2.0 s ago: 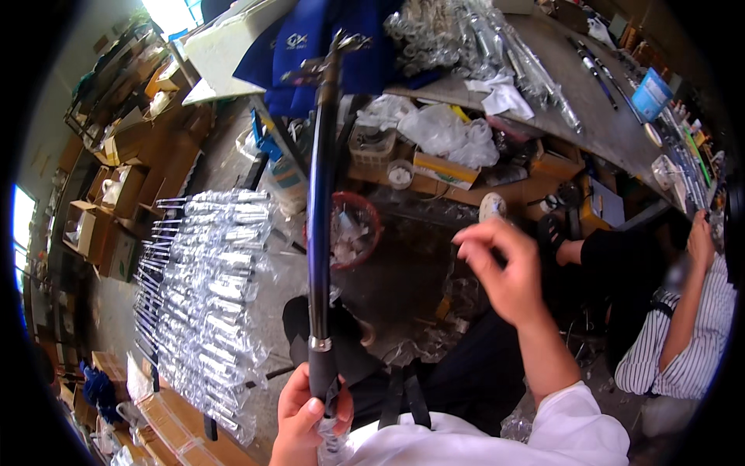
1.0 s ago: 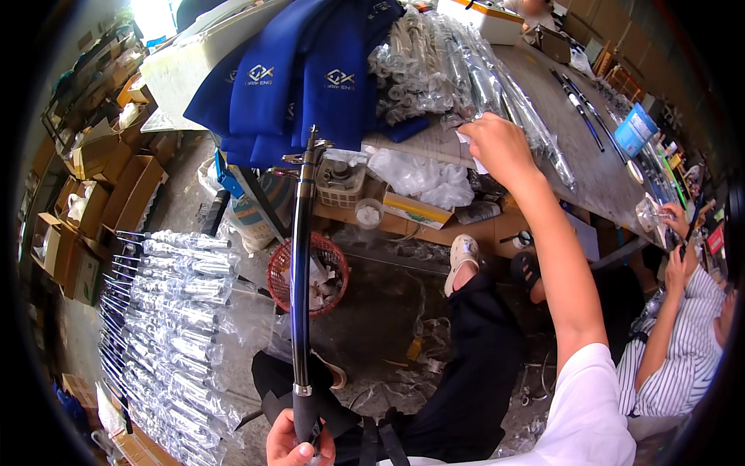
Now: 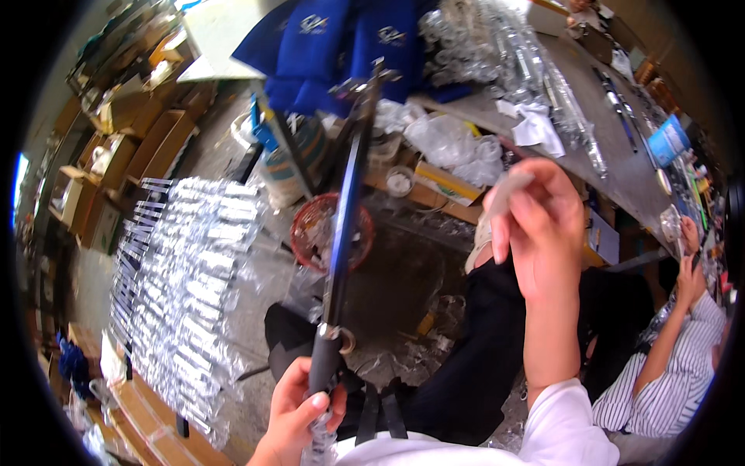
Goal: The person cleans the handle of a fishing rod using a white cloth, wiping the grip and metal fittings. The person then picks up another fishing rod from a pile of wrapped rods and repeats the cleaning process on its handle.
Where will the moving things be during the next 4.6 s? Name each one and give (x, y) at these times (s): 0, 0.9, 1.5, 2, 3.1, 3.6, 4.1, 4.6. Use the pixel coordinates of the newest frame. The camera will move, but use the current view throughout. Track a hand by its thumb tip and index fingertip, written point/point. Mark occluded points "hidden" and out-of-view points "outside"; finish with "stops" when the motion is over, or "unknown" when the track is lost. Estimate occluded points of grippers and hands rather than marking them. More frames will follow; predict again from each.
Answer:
blue and black fishing rod: (340, 250) (422, 337) (434, 346) (435, 350) (422, 353) (421, 353) (409, 337) (417, 350)
small white paper piece: (508, 192) (434, 412) (425, 421) (422, 421) (440, 432) (419, 423) (391, 410) (445, 417)
left hand: (324, 398)/(326, 379) (333, 448)/(372, 419) (355, 451)/(373, 425) (377, 458)/(363, 420) (356, 459)/(359, 430) (359, 457)/(360, 428) (376, 449)/(354, 419) (354, 452)/(363, 423)
right hand: (517, 188)/(513, 167) (425, 411)/(425, 407) (416, 420)/(417, 416) (414, 421)/(412, 417) (419, 436)/(429, 422) (395, 429)/(409, 422) (387, 425)/(395, 414) (428, 418)/(433, 406)

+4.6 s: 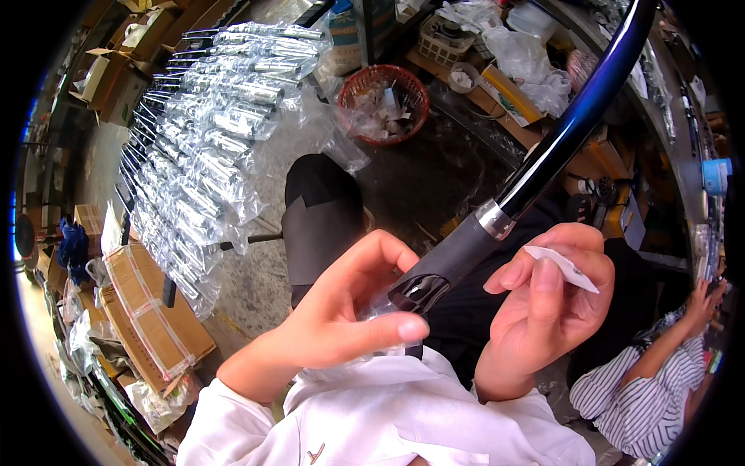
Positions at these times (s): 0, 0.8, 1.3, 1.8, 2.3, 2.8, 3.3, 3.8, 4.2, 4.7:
blue and black fishing rod: (540, 169) (542, 185) (528, 183) (423, 128) (342, 62) (446, 77) (443, 58) (496, 114) (548, 156) (590, 207)
small white paper piece: (562, 268) (523, 279) (537, 261) (456, 183) (425, 97) hidden hidden hidden hidden hidden
white cloth: (638, 79) (638, 79) (638, 79) (638, 79) (638, 79) (644, 57) hidden (496, 289) (597, 328) (576, 316)
left hand: (414, 314)/(427, 275) (423, 322)/(415, 284) (435, 299)/(414, 268) (366, 250)/(352, 227) (323, 211)/(322, 187) (398, 227)/(384, 203) (440, 243)/(420, 188) (453, 295)/(443, 259) (458, 374)/(453, 261) (484, 369)/(457, 295)
right hand: (538, 268)/(551, 248) (509, 266)/(528, 255) (515, 261)/(537, 242) (457, 191)/(455, 190) (431, 98)/(427, 100) (638, 80)/(643, 90) (661, 118)/(653, 105) (488, 279)/(490, 263) (586, 300)/(571, 297) (522, 302)/(566, 317)

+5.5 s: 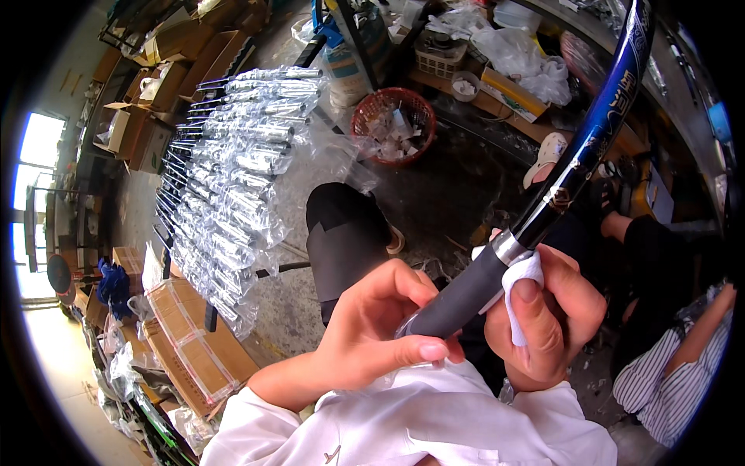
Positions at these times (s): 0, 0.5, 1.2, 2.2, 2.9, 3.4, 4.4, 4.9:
blue and black fishing rod: (555, 196) (557, 200) (577, 216) (541, 194) (554, 215) (545, 210) (547, 213) (517, 193)
white cloth: (519, 283) (524, 283) (525, 286) (506, 272) (532, 269) (495, 241) (494, 231) (470, 217)
left hand: (438, 344)/(435, 311) (436, 353)/(427, 315) (453, 362)/(435, 314) (409, 330)/(432, 321) (416, 338)/(438, 324) (436, 357)/(428, 317) (440, 350)/(420, 310) (416, 333)/(429, 300)
right hand: (498, 295)/(511, 277) (497, 277)/(518, 257) (502, 278)/(511, 261) (498, 258)/(507, 237) (514, 272)/(545, 263) (483, 286)/(516, 271) (499, 287)/(512, 277) (488, 239)/(492, 222)

